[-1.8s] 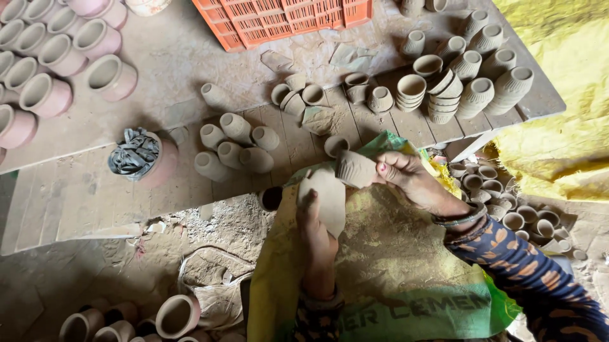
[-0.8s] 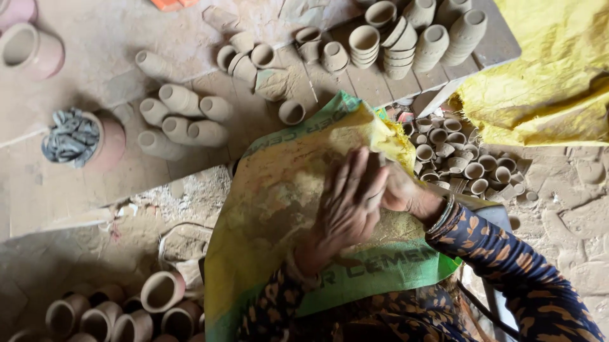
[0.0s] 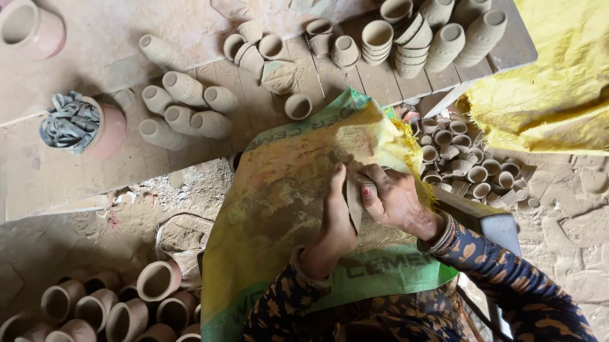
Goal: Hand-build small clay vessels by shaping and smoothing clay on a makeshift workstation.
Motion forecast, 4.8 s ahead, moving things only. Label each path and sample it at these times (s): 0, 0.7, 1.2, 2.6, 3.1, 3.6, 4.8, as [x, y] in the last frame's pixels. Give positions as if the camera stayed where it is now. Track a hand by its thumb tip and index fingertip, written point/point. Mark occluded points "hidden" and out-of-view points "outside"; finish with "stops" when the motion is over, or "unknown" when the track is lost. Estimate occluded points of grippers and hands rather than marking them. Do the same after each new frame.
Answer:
small clay cup: [367, 190] hidden hidden hidden [358, 192] [356, 198] [351, 202]
piece of sandpaper: [352, 201] hidden hidden hidden [344, 187] [341, 200] [338, 187]
left hand: [344, 168]/[360, 155] [373, 196]/[369, 168] [388, 222]/[387, 195] [340, 180]/[345, 157] [333, 166]/[343, 149] [334, 171]/[351, 160] [335, 164]/[352, 152]
right hand: [362, 188]/[363, 169] [353, 194]/[352, 183] [357, 194]/[355, 197] [356, 191]/[352, 189] [349, 199]/[349, 177] [348, 205]/[355, 190] [348, 202]/[347, 195]

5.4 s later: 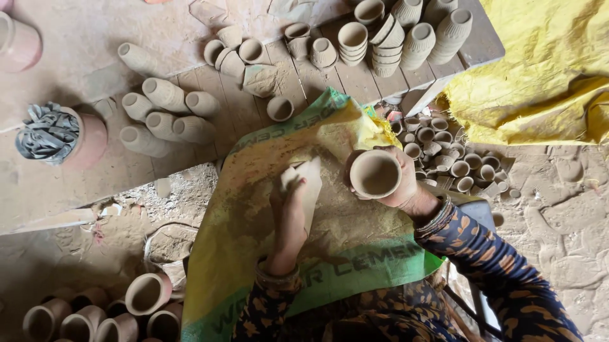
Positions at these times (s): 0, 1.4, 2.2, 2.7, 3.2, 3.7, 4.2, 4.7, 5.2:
small clay cup: [375, 174] [354, 194] [350, 174] [355, 190] [352, 192] [348, 192] [357, 181] [363, 191] [377, 165]
piece of sandpaper: [304, 188] [352, 202] [340, 191] [308, 180] [356, 213] [314, 189] [350, 198] [329, 196] [366, 203]
left hand: [300, 180]/[297, 165] [353, 196]/[352, 175] [356, 194]/[355, 181] [344, 209]/[349, 190] [357, 203]/[354, 190] [348, 213]/[351, 197] [356, 206]/[362, 191] [365, 216]/[360, 200] [352, 212]/[347, 188]
right hand: [384, 151]/[354, 157] [346, 183]/[341, 176] [351, 172]/[342, 156] [354, 173]/[343, 177] [354, 176]/[344, 173] [347, 179]/[342, 177] [368, 173]/[348, 168] [359, 177]/[350, 176] [377, 171]/[371, 152]

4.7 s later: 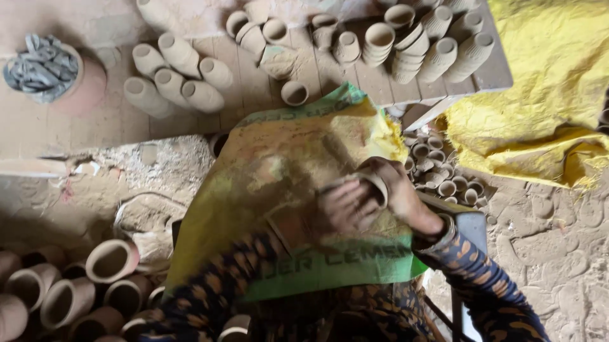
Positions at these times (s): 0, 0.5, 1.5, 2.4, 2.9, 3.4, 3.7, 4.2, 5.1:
small clay cup: [371, 188] [391, 163] [368, 205] hidden hidden [369, 208] [388, 190] [421, 157] [413, 149]
piece of sandpaper: [341, 185] [377, 197] [355, 209] [397, 249] [354, 184] [361, 169] [392, 212] [305, 185] [277, 155]
left hand: [374, 210]/[372, 193] [363, 204]/[359, 180] [404, 209]/[396, 178] [395, 216]/[394, 186] [362, 182]/[365, 158] [360, 164]/[368, 153] [368, 173]/[372, 154] [292, 181]/[298, 161] [285, 165]/[290, 147]
right hand: [369, 173]/[359, 172] [391, 169]/[385, 150] [367, 202]/[359, 186] [362, 198]/[360, 197] [362, 213]/[361, 184] [365, 208]/[365, 187] [371, 196]/[360, 191] [439, 164]/[430, 146] [394, 164]/[407, 141]

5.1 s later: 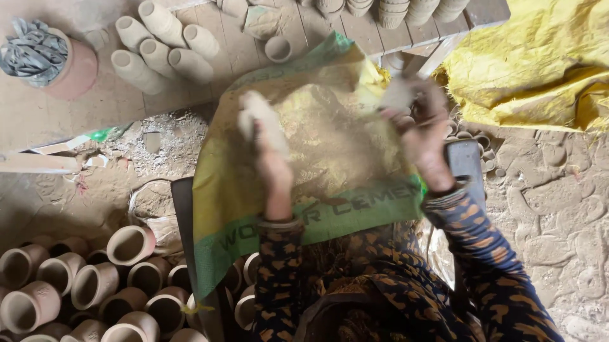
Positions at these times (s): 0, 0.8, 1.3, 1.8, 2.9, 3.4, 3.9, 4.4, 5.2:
small clay cup: [400, 97] [393, 146] hidden hidden [365, 159] [374, 152] [382, 147] [388, 129] [359, 151]
piece of sandpaper: [264, 122] [307, 139] [391, 161] [381, 145] [342, 140] [370, 149] [363, 143] hidden hidden
left hand: [273, 130]/[277, 114] [302, 138]/[299, 113] [399, 162]/[391, 122] [395, 146]/[391, 108] [332, 150]/[340, 108] [386, 156]/[386, 117] [376, 147]/[374, 109] [398, 174]/[393, 144] [349, 145]/[339, 120]
right hand: [382, 115]/[393, 90] [400, 117]/[372, 134] [387, 132]/[367, 123] [393, 152]/[387, 123] [379, 133]/[353, 140] [390, 150]/[378, 120] [382, 134]/[382, 128] [368, 137]/[368, 123] [358, 138]/[356, 129]

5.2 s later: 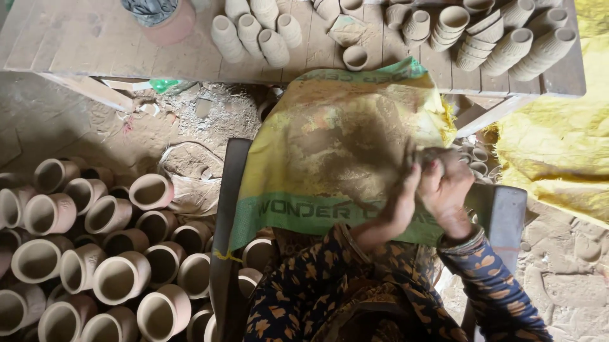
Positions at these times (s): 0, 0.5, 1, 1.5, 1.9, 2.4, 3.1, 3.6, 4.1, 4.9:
small clay cup: [428, 171] [418, 188] [401, 186] [420, 161] [420, 171] [424, 170] [420, 156] [406, 162] [393, 168] [397, 172]
piece of sandpaper: hidden hidden [383, 197] [399, 190] [406, 170] [375, 169] [380, 156] [377, 179] [384, 160] [391, 163]
left hand: [417, 163]/[411, 138] [400, 170]/[397, 144] [380, 154]/[399, 138] [389, 162]/[402, 141] [400, 174]/[401, 142] [368, 147]/[375, 123] [367, 151]/[377, 130] [362, 153]/[378, 140] [380, 161]/[383, 132] [391, 158]/[390, 128]
right hand: [433, 157]/[431, 149] [408, 177]/[412, 170] [397, 175]/[406, 164] [408, 159]/[411, 156] [414, 165]/[406, 159] [444, 153]/[415, 150] [449, 151]/[409, 135] [421, 166]/[421, 145] [397, 182]/[391, 170] [393, 188]/[389, 174]

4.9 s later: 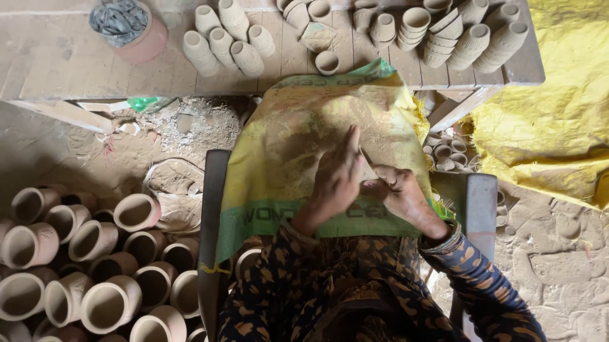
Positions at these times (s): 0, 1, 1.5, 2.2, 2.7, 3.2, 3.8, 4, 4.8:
small clay cup: [368, 169] [365, 178] [359, 172] [375, 159] [368, 162] [362, 165] [371, 164] [384, 182] [381, 188]
piece of sandpaper: [360, 161] [357, 150] [356, 144] [334, 137] [336, 147] [336, 155] [341, 153] [376, 178] hidden
left hand: [359, 156]/[355, 128] [365, 151]/[358, 119] [342, 141]/[361, 123] [318, 138]/[332, 108] [376, 165]/[373, 131] [331, 141]/[332, 116] [325, 161]/[348, 123] [376, 181]/[374, 147] [363, 170]/[368, 146]
right hand: [367, 186]/[361, 172] [369, 185]/[360, 181] [362, 192]/[356, 179] [392, 167]/[379, 152] [374, 173]/[365, 163] [370, 184]/[365, 181] [371, 186]/[368, 173] [373, 189]/[364, 177] [371, 198]/[361, 177]

